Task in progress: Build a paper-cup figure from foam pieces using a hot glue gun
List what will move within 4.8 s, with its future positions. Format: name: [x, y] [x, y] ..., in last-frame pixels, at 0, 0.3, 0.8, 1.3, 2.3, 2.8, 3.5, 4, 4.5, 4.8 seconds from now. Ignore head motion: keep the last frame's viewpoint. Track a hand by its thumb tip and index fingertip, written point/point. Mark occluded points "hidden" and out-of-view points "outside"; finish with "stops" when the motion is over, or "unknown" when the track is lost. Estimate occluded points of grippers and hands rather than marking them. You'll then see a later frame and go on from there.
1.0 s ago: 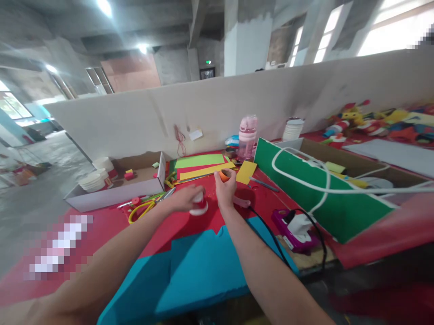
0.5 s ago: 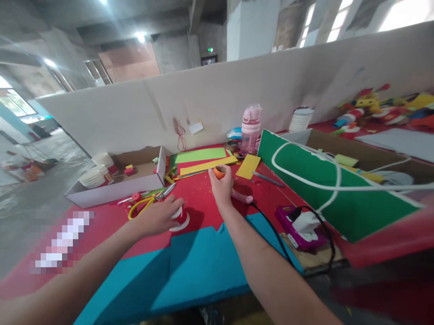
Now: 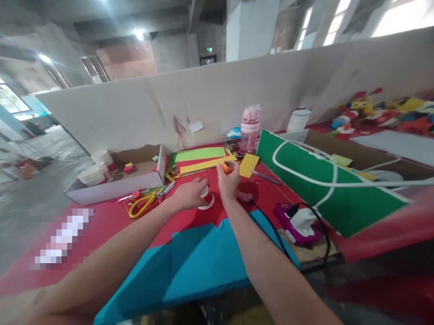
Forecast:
red and white paper cup: [205, 197] [202, 174] [179, 189] [166, 190] [164, 191] [184, 186] [178, 197] [177, 197] [176, 202] [176, 202]
orange foam roll: [227, 168] [223, 169] [194, 186] [200, 184] [201, 183] [199, 181] [195, 180] stops
round cardboard disc: hidden hidden hidden hidden hidden hidden [150, 169] [143, 157] [173, 181] [181, 180]
left hand: [205, 199]/[206, 185] [204, 177]/[201, 166] [182, 191]/[176, 177] [177, 192]/[173, 178] [157, 179]/[164, 184] [167, 177]/[175, 184] [150, 177]/[153, 173] [148, 161]/[144, 158] [169, 185]/[170, 192] [159, 183]/[166, 184]
right hand: [220, 163]/[225, 163] [218, 164]/[223, 164] [188, 191]/[190, 186] [187, 192]/[191, 187] [192, 187]/[194, 178] [178, 193]/[187, 172] [174, 208]/[177, 184] [173, 209]/[177, 182] [185, 180]/[181, 177] [186, 180]/[183, 184]

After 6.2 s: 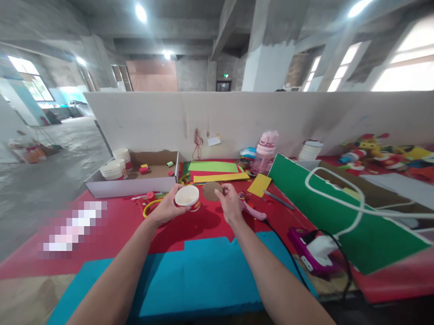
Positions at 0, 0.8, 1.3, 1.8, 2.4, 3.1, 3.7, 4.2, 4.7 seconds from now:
red and white paper cup: [189, 199] [197, 198] [198, 197] [196, 195] [205, 203] [204, 202] [205, 202] [205, 202] [206, 197]
left hand: [191, 207]/[188, 191] [198, 206]/[193, 190] [199, 205]/[194, 190] [199, 204]/[193, 188] [206, 211]/[202, 193] [206, 212]/[203, 194] [205, 210]/[202, 193] [205, 211]/[203, 193] [207, 208]/[200, 184]
right hand: [216, 189]/[220, 188] [210, 190]/[210, 191] [213, 189]/[203, 187] [212, 187]/[204, 186] [214, 189]/[211, 190] [214, 188]/[205, 187] [216, 186]/[202, 186] [216, 186]/[202, 187] [216, 188]/[204, 189]

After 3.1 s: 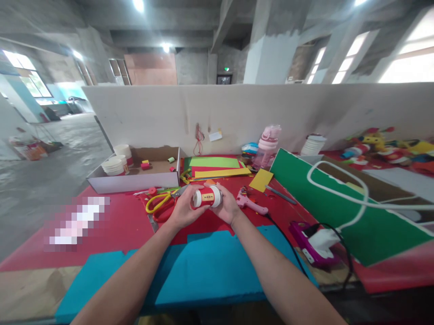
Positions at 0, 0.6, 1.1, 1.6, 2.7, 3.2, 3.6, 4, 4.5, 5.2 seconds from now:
red and white paper cup: [207, 197] [207, 197] [207, 197] [208, 192] [200, 192] [199, 198] [198, 196] [199, 197] [199, 197] [196, 185]
left hand: [209, 206]/[205, 189] [207, 205]/[204, 188] [208, 205]/[205, 188] [209, 203]/[202, 179] [192, 196]/[195, 180] [192, 191]/[197, 187] [194, 189]/[194, 188] [196, 191]/[196, 189] [199, 196]/[198, 189] [198, 197]/[188, 174]
right hand: [216, 183]/[207, 182] [218, 181]/[204, 181] [218, 181]/[204, 182] [218, 183]/[205, 184] [204, 193]/[203, 184] [202, 197]/[198, 191] [192, 213]/[199, 178] [196, 208]/[197, 181] [200, 207]/[197, 183] [214, 185]/[206, 177]

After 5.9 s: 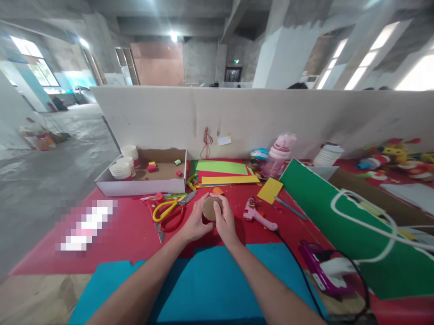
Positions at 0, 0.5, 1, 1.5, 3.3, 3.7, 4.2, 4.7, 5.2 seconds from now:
round cardboard disc: [212, 209] [213, 210] [206, 209] [203, 210] [206, 208] [208, 207] [207, 208] [207, 207] [206, 210]
left hand: [214, 223]/[209, 195] [206, 208]/[207, 194] [205, 203]/[207, 198] [197, 197]/[206, 200] [208, 208]/[207, 198] [209, 222]/[209, 195] [206, 220]/[209, 196] unknown
right hand: [216, 202]/[213, 196] [216, 203]/[212, 197] [213, 202]/[208, 193] [208, 204]/[202, 198] [212, 202]/[206, 198] [215, 201]/[209, 197] [214, 202]/[208, 198] [214, 202]/[209, 196] [238, 198]/[232, 190]

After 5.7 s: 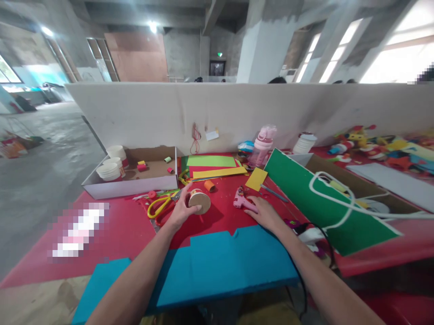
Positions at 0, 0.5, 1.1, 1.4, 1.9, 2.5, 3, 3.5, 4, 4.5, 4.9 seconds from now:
red and white paper cup: [195, 198] [198, 200] [201, 205] [202, 206] [203, 207] [202, 207] [200, 206] [197, 197] [199, 205] [203, 213] [205, 212]
round cardboard disc: [199, 203] [201, 203] [202, 204] [203, 204] [203, 205] [203, 205] [200, 205] [203, 205] [201, 206] [204, 211] [208, 209]
left hand: [202, 205]/[191, 183] [202, 205]/[195, 185] [202, 203]/[201, 189] [198, 198]/[201, 189] [198, 197]/[202, 190] [198, 196]/[200, 189] [203, 205]/[195, 187] [203, 208]/[192, 182] [204, 207]/[197, 186] [207, 214]/[208, 195] [203, 220]/[209, 198]

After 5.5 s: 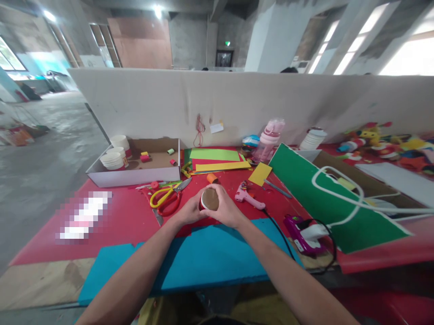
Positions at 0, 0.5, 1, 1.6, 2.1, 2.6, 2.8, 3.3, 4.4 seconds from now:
red and white paper cup: [206, 201] [207, 201] [209, 202] [206, 202] [201, 193] [200, 192] [200, 192] [201, 192] [203, 187]
round cardboard disc: [211, 199] [211, 199] [211, 200] [207, 203] [203, 194] [203, 195] [205, 196] stops
left hand: [215, 215]/[215, 192] [216, 215]/[216, 195] [202, 202]/[208, 189] [207, 202]/[207, 186] [201, 196]/[196, 177] [203, 196]/[195, 175] [204, 197]/[195, 176] [204, 200]/[196, 175] [204, 200]/[197, 173]
right hand: [202, 211]/[207, 188] [202, 210]/[207, 187] [208, 209]/[207, 192] [208, 211]/[203, 196] [225, 197]/[230, 178] [245, 194]/[249, 191] [245, 200]/[251, 196] [255, 198]/[258, 199] [247, 204]/[248, 211]

